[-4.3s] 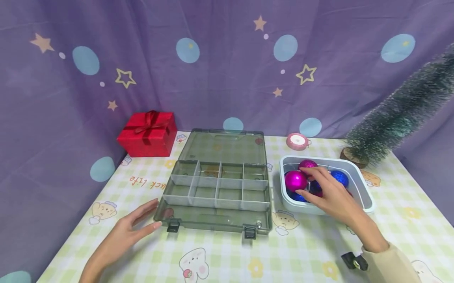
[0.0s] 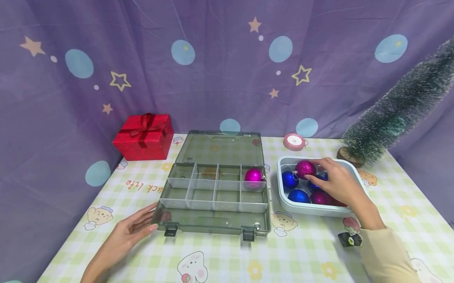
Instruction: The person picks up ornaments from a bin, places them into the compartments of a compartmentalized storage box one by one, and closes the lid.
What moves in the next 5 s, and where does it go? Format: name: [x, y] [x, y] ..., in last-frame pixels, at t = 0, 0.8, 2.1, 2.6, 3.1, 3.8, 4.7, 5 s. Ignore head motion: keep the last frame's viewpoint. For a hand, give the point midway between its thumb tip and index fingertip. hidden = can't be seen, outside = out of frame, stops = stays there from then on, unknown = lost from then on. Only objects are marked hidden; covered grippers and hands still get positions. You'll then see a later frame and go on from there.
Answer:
textured magenta ball ornament: [305, 170] [305, 169] [268, 165] [248, 166] [237, 166] [227, 177] stops
right hand: [303, 170] [299, 168] [264, 165] [243, 165] [231, 165] [236, 164] [290, 171] [294, 175]

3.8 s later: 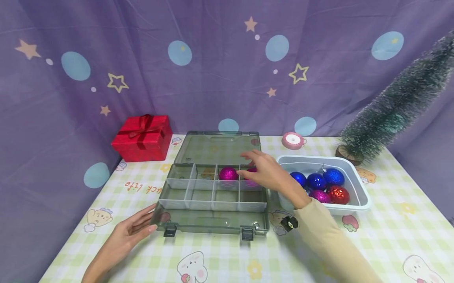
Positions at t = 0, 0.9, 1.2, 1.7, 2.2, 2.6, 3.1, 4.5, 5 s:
matte blue ball ornament: [297, 180] [297, 180] [297, 180] [294, 179] [292, 178] [290, 173] [285, 166] [238, 171] [222, 167]
right hand: [234, 164] [288, 170] [292, 174] [288, 177] [287, 177] [286, 171] [282, 166] [232, 171] [216, 167]

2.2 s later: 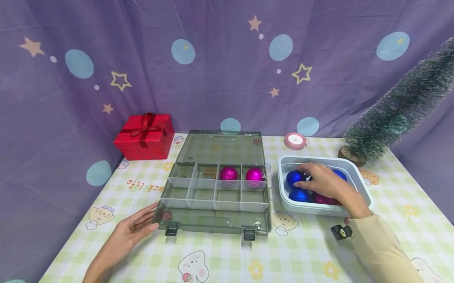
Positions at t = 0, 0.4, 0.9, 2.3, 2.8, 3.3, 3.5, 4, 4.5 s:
matte blue ball ornament: [296, 179] [293, 174] [288, 167] [241, 170] [225, 166] [214, 166] [213, 166] [207, 175] [207, 175]
right hand: [289, 177] [289, 172] [284, 167] [234, 171] [218, 166] [208, 166] [206, 165] [210, 164] [237, 165]

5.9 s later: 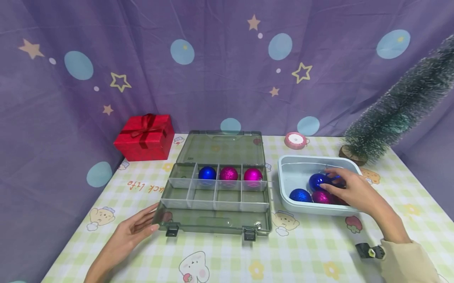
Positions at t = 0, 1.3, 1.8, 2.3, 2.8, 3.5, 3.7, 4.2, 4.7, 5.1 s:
glossy dark blue ball ornament: [319, 182] [314, 182] [311, 177] [301, 169] [283, 162] [250, 157] [241, 157] [222, 159] [205, 161] [195, 161]
right hand: [317, 178] [307, 180] [305, 175] [298, 168] [279, 160] [246, 156] [237, 156] [217, 157] [200, 157] [189, 158]

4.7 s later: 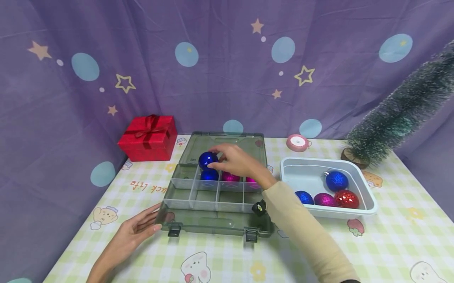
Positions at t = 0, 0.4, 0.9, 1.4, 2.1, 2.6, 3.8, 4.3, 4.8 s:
glossy dark blue ball ornament: [208, 162] [198, 162] [190, 163] [187, 174] stops
glittery blue ball ornament: [337, 181] [337, 181] [337, 181] [337, 181] [337, 181] [337, 181] [336, 180] [335, 180] [327, 181]
right hand: [203, 158] [192, 159] [185, 160] [185, 160] [219, 155] [261, 163] [327, 178] [329, 178] [321, 179]

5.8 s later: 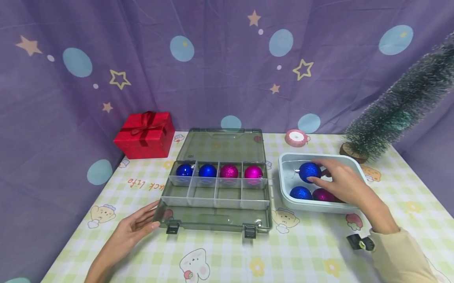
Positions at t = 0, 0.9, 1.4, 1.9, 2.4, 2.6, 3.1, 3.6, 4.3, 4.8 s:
glittery blue ball ornament: [310, 172] [290, 171] [275, 174] [262, 179] [257, 186] [253, 193] stops
right hand: [305, 171] [284, 170] [270, 173] [257, 177] [253, 181] [255, 181] [277, 175] [293, 180] [294, 190] [293, 186]

